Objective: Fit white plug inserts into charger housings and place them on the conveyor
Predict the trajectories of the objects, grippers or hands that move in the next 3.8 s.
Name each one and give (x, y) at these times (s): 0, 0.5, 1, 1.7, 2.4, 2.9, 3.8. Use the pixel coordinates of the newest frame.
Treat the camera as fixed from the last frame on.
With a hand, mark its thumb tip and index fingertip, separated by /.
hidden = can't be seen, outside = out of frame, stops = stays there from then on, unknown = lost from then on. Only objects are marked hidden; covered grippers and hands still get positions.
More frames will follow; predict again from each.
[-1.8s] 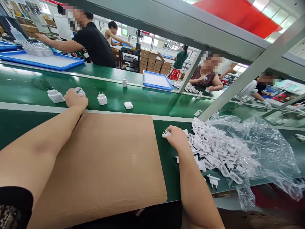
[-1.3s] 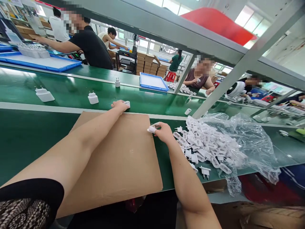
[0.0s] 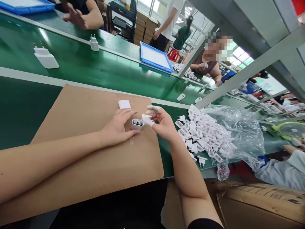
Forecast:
white charger housing: (138, 124) (139, 127) (137, 124) (140, 125) (133, 94) (116, 88) (69, 72)
white charger housing: (181, 97) (181, 97) (181, 97) (181, 97) (181, 97) (181, 97) (147, 117)
white plug insert: (146, 118) (147, 119) (140, 123) (142, 123) (133, 89) (124, 83) (103, 71)
white plug insert: hidden hidden hidden hidden hidden (180, 117) (170, 116)
left hand: (140, 131)/(139, 113) (140, 136)/(140, 114) (141, 129)/(142, 124) (140, 129)/(140, 125) (135, 98)/(131, 91) (125, 77)/(115, 59) (153, 125)/(144, 119)
right hand: (143, 121)/(146, 108) (147, 120)/(146, 113) (146, 125)/(138, 120) (146, 126)/(140, 121) (178, 112)/(180, 107) (179, 120)/(176, 113) (159, 113)/(160, 109)

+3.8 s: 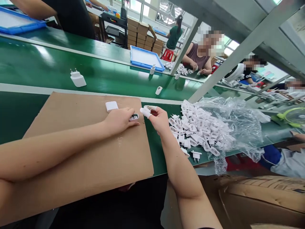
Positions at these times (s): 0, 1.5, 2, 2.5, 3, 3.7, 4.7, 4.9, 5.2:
white charger housing: (134, 117) (121, 116) (129, 118) (132, 119) (97, 81) (60, 77) stops
white charger housing: (159, 90) (159, 90) (159, 90) (159, 90) (159, 90) (130, 101) (126, 121) (130, 121) (128, 107)
white plug insert: (145, 111) (121, 114) (129, 115) (133, 116) (96, 75) (56, 71) stops
white plug insert: hidden hidden hidden hidden (170, 119) (153, 107) (125, 118) (129, 118) (128, 103)
left hand: (140, 123)/(131, 119) (135, 121)/(134, 118) (136, 121)/(132, 114) (132, 121)/(130, 118) (111, 80)/(95, 87) (135, 108)/(134, 102) (135, 126)/(136, 120) (136, 127)/(133, 119) (134, 109)/(131, 108)
right hand: (142, 111)/(144, 107) (141, 118)/(132, 114) (139, 118)/(133, 113) (134, 117)/(135, 109) (174, 119)/(172, 115) (156, 105)/(154, 105) (139, 122)/(134, 118) (137, 123)/(135, 118) (144, 114)/(152, 99)

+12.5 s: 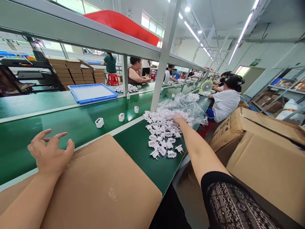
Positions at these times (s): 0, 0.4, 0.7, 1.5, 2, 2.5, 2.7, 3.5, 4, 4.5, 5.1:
white charger housing: (100, 122) (100, 122) (100, 122) (100, 122) (100, 122) (100, 122) outside (42, 149) (52, 141) (62, 180) (52, 180)
white charger housing: (122, 117) (122, 117) (122, 117) (122, 117) (122, 117) (122, 117) (122, 117) (52, 152) (66, 145) (74, 191) (67, 191)
white charger housing: (136, 109) (136, 109) (136, 109) (136, 109) (136, 109) (98, 125) (84, 133) (93, 145) (101, 170) (101, 170) (105, 167)
white plug insert: hidden hidden hidden (132, 118) (125, 145) (125, 145) (125, 145) (125, 145) (126, 142) (126, 140) (119, 135)
left hand: (73, 140)/(69, 131) (73, 140)/(69, 134) (74, 140)/(68, 134) (73, 142)/(64, 135) (66, 143)/(51, 139) (60, 145)/(38, 140) (59, 147)/(46, 143) (78, 144)/(77, 139) (76, 142)/(71, 136) (76, 189)/(75, 177) (108, 173)/(108, 164)

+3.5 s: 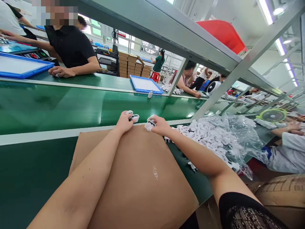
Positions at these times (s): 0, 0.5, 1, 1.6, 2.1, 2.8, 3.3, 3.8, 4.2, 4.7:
white charger housing: (129, 114) (136, 111) (135, 140) (120, 136) stops
white charger housing: (135, 118) (145, 117) (147, 152) (132, 149) stops
white charger housing: (150, 125) (149, 148) (149, 148) (153, 148) (160, 151) (159, 151) (161, 153) (164, 151) (151, 116) (133, 115)
white plug insert: (167, 139) (169, 136) (172, 134) (178, 129) (176, 141) (167, 151) (165, 151) (170, 148) (153, 113) (134, 112)
left hand: (134, 120)/(134, 116) (137, 118)/(135, 112) (139, 152)/(135, 143) (157, 153)/(156, 146) (165, 155)/(160, 147) (164, 155)/(160, 150) (164, 155)/(159, 153) (162, 154)/(158, 150) (151, 118)/(143, 116) (136, 116)/(128, 114)
right hand: (151, 130)/(147, 122) (165, 137)/(162, 128) (171, 137)/(170, 130) (173, 127)/(172, 128) (175, 140)/(170, 135) (164, 151)/(160, 144) (165, 150)/(157, 150) (163, 150)/(157, 141) (178, 143)/(175, 137) (171, 141)/(167, 136)

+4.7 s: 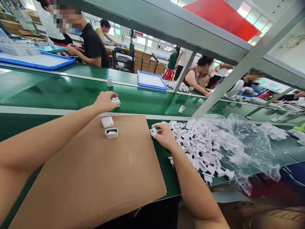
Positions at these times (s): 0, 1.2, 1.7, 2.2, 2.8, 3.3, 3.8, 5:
white charger housing: (112, 133) (130, 138) (131, 137) (130, 137) (130, 137) (127, 142) (127, 141) (105, 102)
white charger housing: (115, 102) (78, 99) stops
white plug insert: (115, 99) (75, 95) stops
white plug insert: (153, 132) (137, 135) (137, 135) (134, 135) (139, 137) (139, 142) (139, 142) (106, 98)
left hand: (122, 104)/(117, 102) (135, 142)/(135, 137) (135, 142)/(134, 137) (133, 142)/(132, 139) (133, 140)/(135, 137) (129, 145)/(134, 142) (129, 144)/(135, 140) (136, 105)/(134, 101)
right hand: (153, 133)/(152, 127) (136, 137)/(134, 128) (137, 139)/(131, 136) (136, 139)/(131, 135) (137, 139)/(138, 133) (134, 144)/(134, 139) (132, 145)/(135, 138) (162, 129)/(161, 128)

